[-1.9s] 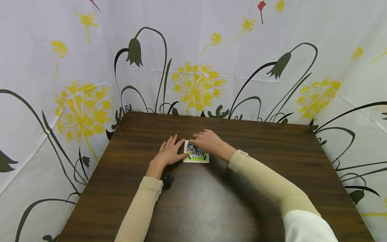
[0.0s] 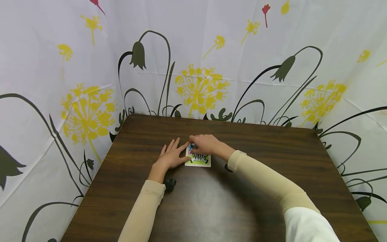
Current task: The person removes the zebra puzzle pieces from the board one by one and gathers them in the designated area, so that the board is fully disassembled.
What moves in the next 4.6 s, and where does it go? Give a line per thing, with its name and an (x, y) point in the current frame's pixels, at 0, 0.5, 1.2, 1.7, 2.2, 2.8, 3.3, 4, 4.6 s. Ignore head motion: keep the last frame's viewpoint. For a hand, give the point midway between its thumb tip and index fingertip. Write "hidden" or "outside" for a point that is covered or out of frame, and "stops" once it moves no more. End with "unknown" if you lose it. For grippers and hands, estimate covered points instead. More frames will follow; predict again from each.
blue corner puzzle piece with zebra ear: (191, 148) (192, 148) (195, 149) (195, 149) (195, 150) (200, 147) (216, 141) (224, 141) (224, 141)
right hand: (183, 147) (183, 146) (188, 143) (187, 148) (187, 149) (194, 144) (210, 138) (218, 137) (218, 139)

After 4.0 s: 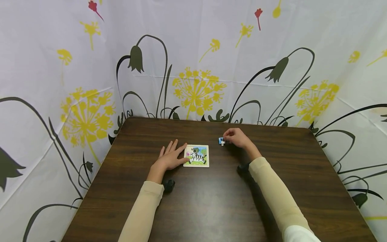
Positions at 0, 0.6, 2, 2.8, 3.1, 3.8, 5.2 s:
right hand: (216, 138) (216, 139) (187, 149) (185, 151) (185, 151) (185, 149) (186, 146)

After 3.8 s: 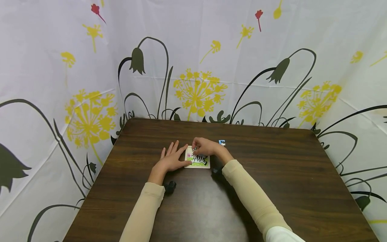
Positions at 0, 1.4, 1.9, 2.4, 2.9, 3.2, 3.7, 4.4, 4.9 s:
blue and green edge puzzle piece with zebra mane: (197, 149) (196, 147) (198, 143) (206, 141) (217, 138) (226, 137) (234, 141) stops
right hand: (186, 150) (187, 147) (189, 145) (196, 142) (207, 138) (216, 138) (223, 142) (227, 143) (223, 142)

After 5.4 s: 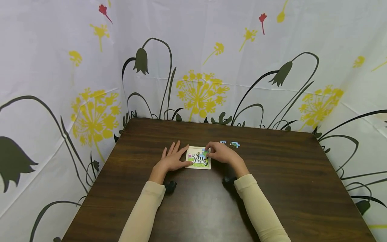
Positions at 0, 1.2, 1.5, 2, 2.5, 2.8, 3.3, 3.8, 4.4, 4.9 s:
blue and green corner puzzle piece: (205, 151) (204, 151) (205, 151) (206, 149) (213, 146) (221, 145) (240, 141) (246, 143) (245, 146) (245, 146)
right hand: (199, 153) (195, 152) (195, 151) (197, 149) (205, 147) (212, 146) (231, 143) (237, 145) stops

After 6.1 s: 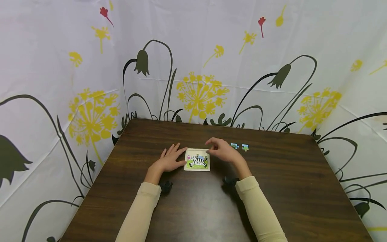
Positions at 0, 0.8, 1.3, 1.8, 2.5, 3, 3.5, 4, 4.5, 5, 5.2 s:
puzzle piece with pink zebra nose: (190, 158) (190, 158) (190, 158) (190, 158) (190, 158) (190, 157) (193, 153) (201, 152) (219, 151) (223, 156) (223, 157)
right hand: (199, 148) (183, 159) (181, 159) (182, 159) (182, 159) (181, 158) (182, 155) (192, 152) (209, 152) (214, 156) (214, 156)

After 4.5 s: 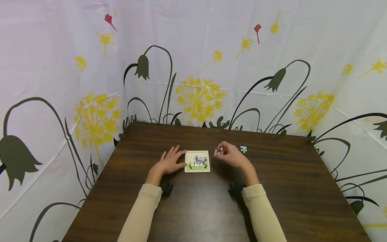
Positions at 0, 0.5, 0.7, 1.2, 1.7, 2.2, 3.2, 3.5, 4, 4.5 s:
right hand: (208, 153) (213, 157) (213, 158) (216, 157) (217, 157) (203, 155) (189, 161) (189, 159) stops

